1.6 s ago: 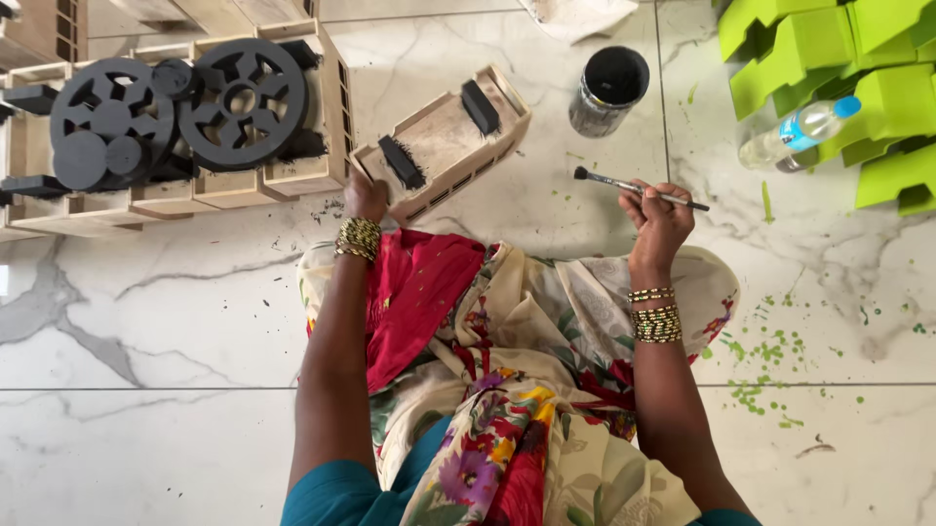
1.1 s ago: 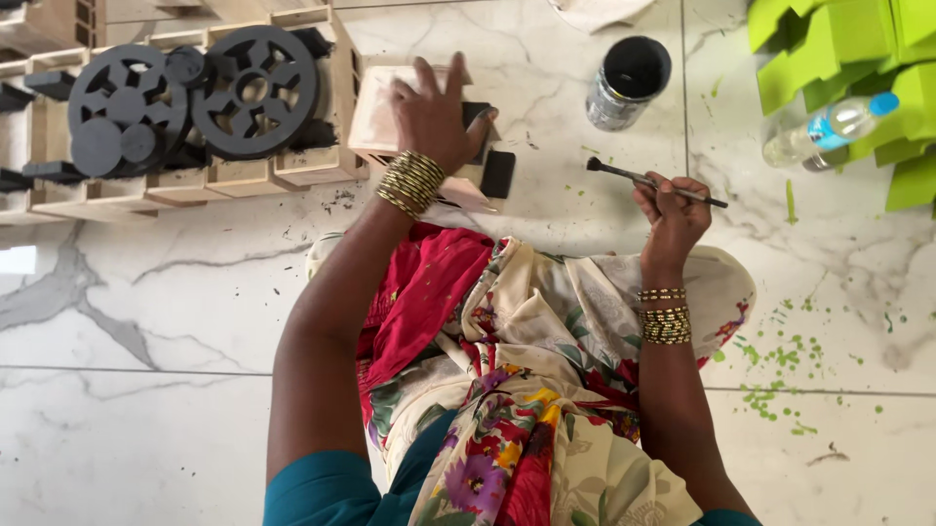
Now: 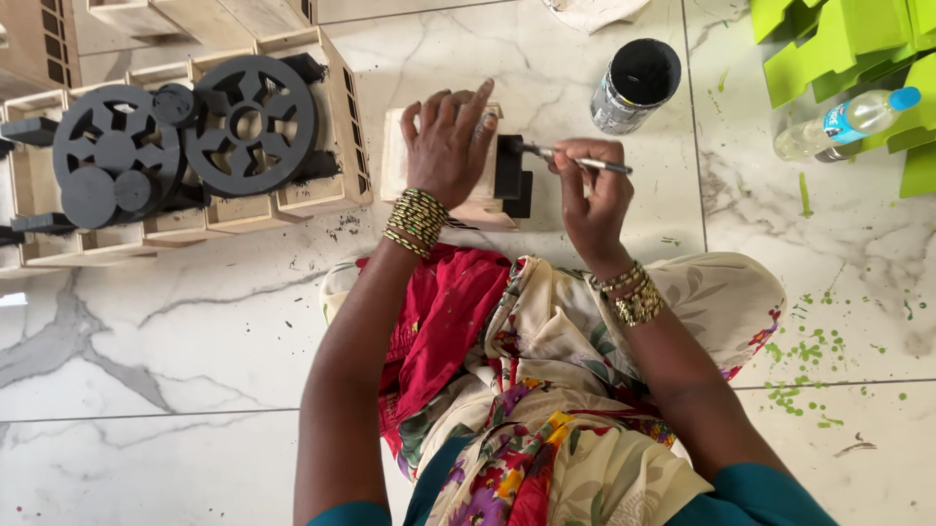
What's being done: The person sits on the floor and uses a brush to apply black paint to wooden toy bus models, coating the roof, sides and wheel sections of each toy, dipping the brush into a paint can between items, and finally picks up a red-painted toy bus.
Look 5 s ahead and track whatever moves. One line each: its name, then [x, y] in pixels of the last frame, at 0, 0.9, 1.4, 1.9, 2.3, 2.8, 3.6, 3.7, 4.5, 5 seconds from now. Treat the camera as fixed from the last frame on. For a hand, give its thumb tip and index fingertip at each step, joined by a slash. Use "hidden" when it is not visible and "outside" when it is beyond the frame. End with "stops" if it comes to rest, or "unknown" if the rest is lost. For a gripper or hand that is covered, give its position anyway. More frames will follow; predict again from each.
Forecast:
wooden toy bus with black wheel blocks: [456, 165] [451, 166] [455, 163] [453, 163] [448, 166] [453, 169] [458, 170] [457, 170] [466, 145] [474, 137]
paintbrush: [572, 158] [600, 180] [597, 185] [559, 214] [547, 253] [538, 255] [524, 252] [544, 256] [647, 188] [604, 186]
left hand: [492, 121]/[487, 78] [490, 139]/[467, 87] [494, 140]/[474, 89] [501, 140]/[483, 87] [487, 138]/[472, 86] [487, 140]/[473, 88] [497, 139]/[484, 87] [496, 138]/[484, 87] [520, 167]/[540, 108] [523, 159]/[518, 134]
right hand: [564, 159]/[574, 155] [601, 184]/[610, 182] [590, 187]/[602, 185] [563, 213]/[565, 214] [551, 259]/[551, 263] [534, 284]/[541, 280] [528, 270]/[529, 272] [553, 267]/[545, 271] [649, 188]/[659, 186] [612, 185]/[623, 182]

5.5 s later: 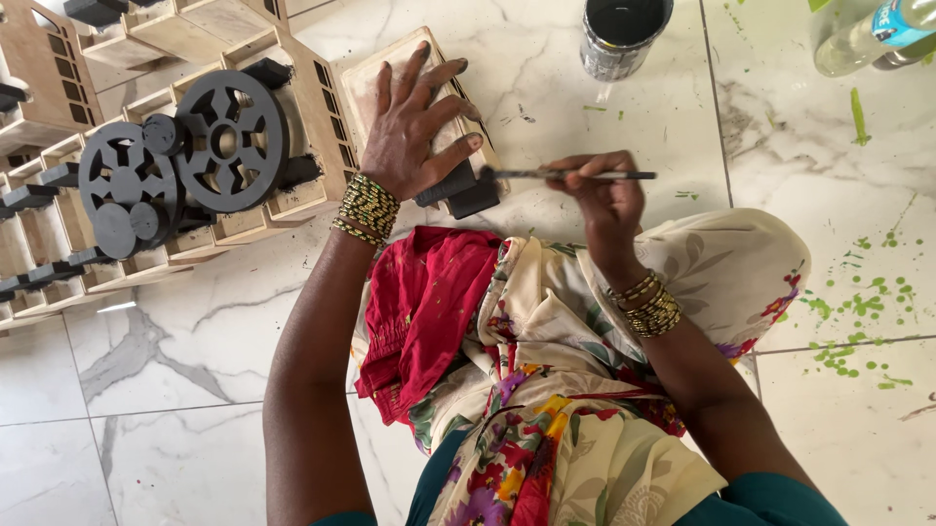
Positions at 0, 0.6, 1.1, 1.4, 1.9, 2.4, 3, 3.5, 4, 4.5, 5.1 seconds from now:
wooden toy bus with black wheel blocks: [423, 126] [417, 133] [416, 135] [417, 139] [424, 140] [420, 142] stops
paintbrush: [567, 174] [572, 168] [522, 233] [552, 210] [494, 221] [494, 216] [523, 246] [567, 201] [528, 177] [529, 169] [577, 183]
left hand: [478, 139]/[469, 118] [474, 96]/[458, 83] [474, 87]/[457, 75] [475, 85]/[454, 71] [487, 92]/[469, 81] [479, 97]/[469, 74] [482, 97]/[472, 77] [475, 91]/[454, 69] [474, 102]/[439, 71] stops
right hand: [570, 171]/[581, 168] [576, 173]/[590, 171] [520, 231]/[524, 231] [542, 200]/[547, 199] [486, 211]/[484, 215] [489, 215]/[488, 219] [516, 240]/[519, 243] [568, 208]/[580, 208] [526, 176]/[527, 178] [535, 171]/[530, 175] [583, 180]/[595, 179]

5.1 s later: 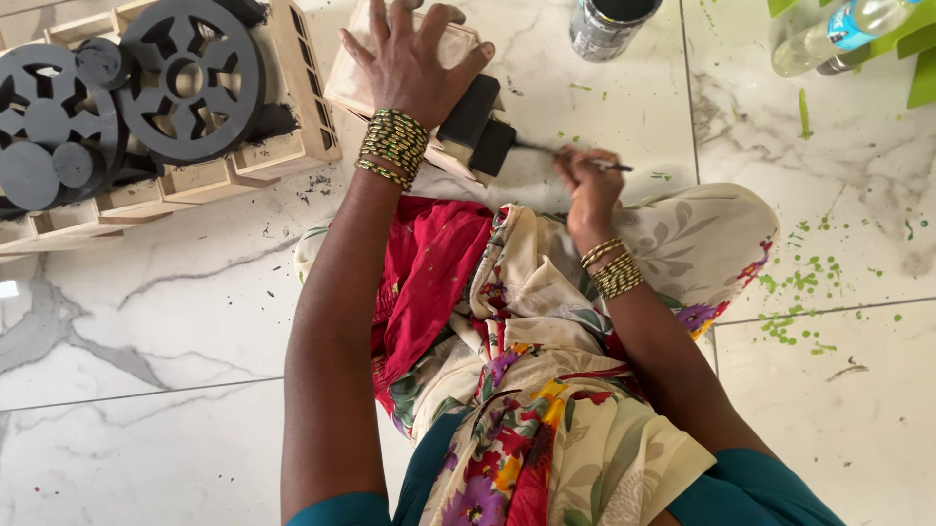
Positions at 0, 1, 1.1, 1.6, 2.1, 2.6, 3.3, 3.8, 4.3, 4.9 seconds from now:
wooden toy bus with black wheel blocks: [421, 95] [425, 95] [435, 101] [446, 96] [439, 99] [431, 88] [415, 98] [419, 101] [422, 104] [425, 107]
paintbrush: [567, 155] [583, 136] [590, 129] [561, 146] [562, 148] [543, 156] [521, 196] [543, 193] [555, 137] [531, 165]
left hand: [489, 53]/[455, 20] [492, 77]/[471, 22] [500, 92]/[494, 37] [478, 125]/[491, 71] [452, 126]/[464, 72] [484, 70]/[466, 25] [460, 48]/[428, 2] unknown
right hand: [574, 152]/[585, 152] [587, 133]/[599, 133] [595, 126]/[607, 126] [567, 139]/[580, 137] [567, 143]/[579, 139] [542, 153]/[553, 150] [510, 195]/[522, 195] [535, 186]/[537, 194] [558, 136]/[563, 133] [523, 164]/[524, 167]

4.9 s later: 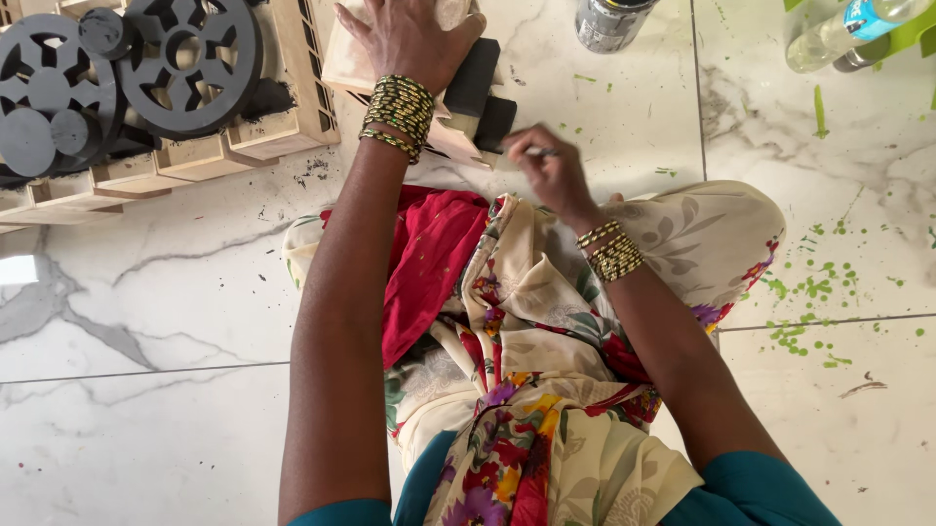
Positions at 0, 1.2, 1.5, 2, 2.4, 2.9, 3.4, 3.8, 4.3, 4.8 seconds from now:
wooden toy bus with black wheel blocks: [420, 85] [421, 76] [428, 95] [412, 118] [445, 122] [483, 137] [482, 95] [505, 97] [505, 98] [470, 106]
paintbrush: [526, 149] [576, 123] [626, 123] [623, 127] [697, 111] [711, 104] [667, 58] [643, 23] [632, 57] outside
left hand: [475, 24]/outside [484, 14]/outside [447, 133]/outside [429, 175]/[374, 38] [443, 117]/[327, 11] [395, 137]/[386, 113] [444, 159]/[355, 94] [457, 165]/[386, 84] [421, 133]/[381, 93] [381, 120]/[360, 99]
right hand: [519, 148]/[520, 151] [575, 125]/[582, 126] [632, 121]/[649, 117] [630, 119]/[649, 115] [705, 102]/[723, 99] [721, 105]/[745, 106] [675, 58]/[701, 53] [644, 11]/[667, 2] [615, 57]/[623, 55] outside

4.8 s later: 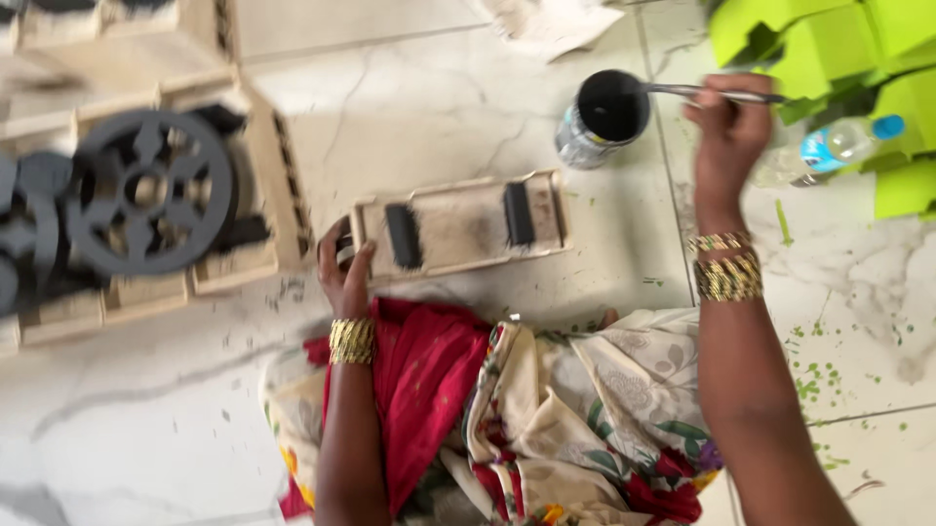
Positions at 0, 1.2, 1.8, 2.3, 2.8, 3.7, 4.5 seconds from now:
paintbrush: [702, 92] [689, 104] [592, 203] [580, 218] [493, 229] [419, 243] [561, 273]
left hand: [367, 246]/[344, 222] [369, 246]/[350, 210] [378, 235]/[355, 199] [381, 236]/[353, 198] [362, 222]/[356, 196] [361, 220]/[359, 195] [372, 225]/[354, 193]
right hand: [707, 85]/[719, 87] [706, 97]/[719, 97] [588, 204]/[595, 199] [575, 214]/[583, 213] [493, 235]/[499, 231] [415, 238]/[414, 239] [563, 270]/[560, 274]

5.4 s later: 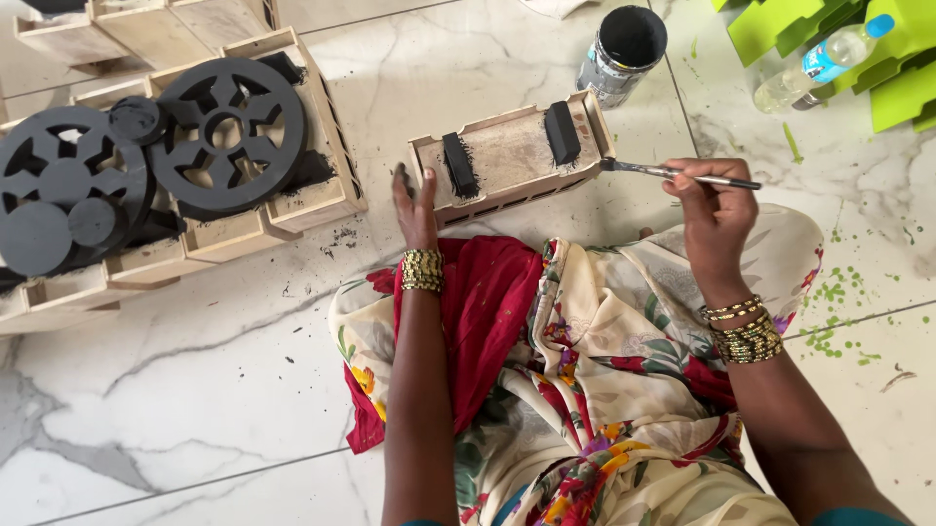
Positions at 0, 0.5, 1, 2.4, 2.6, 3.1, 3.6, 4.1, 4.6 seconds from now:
wooden toy bus with black wheel blocks: [510, 159] [511, 162] [510, 160] [460, 143] [459, 140] [465, 132] [460, 136] [457, 138] [444, 139]
paintbrush: [680, 174] [688, 177] [698, 157] [625, 141] [574, 158] [552, 174] [554, 180] [551, 193] [562, 183]
left hand: [432, 163]/[396, 154] [418, 184]/[402, 177] [435, 181]/[404, 170] [522, 144]/[476, 63] [524, 129]/[471, 64] [528, 129]/[482, 62] [521, 128]/[468, 72] [512, 107]/[463, 45] [475, 104]/[424, 38]
right hand: [680, 175]/[690, 172] [692, 171]/[708, 165] [710, 141]/[719, 137] [635, 133]/[641, 134] [578, 144]/[589, 145] [549, 162]/[556, 164] [551, 172]/[558, 172] [550, 189]/[558, 187] [563, 177]/[571, 174]

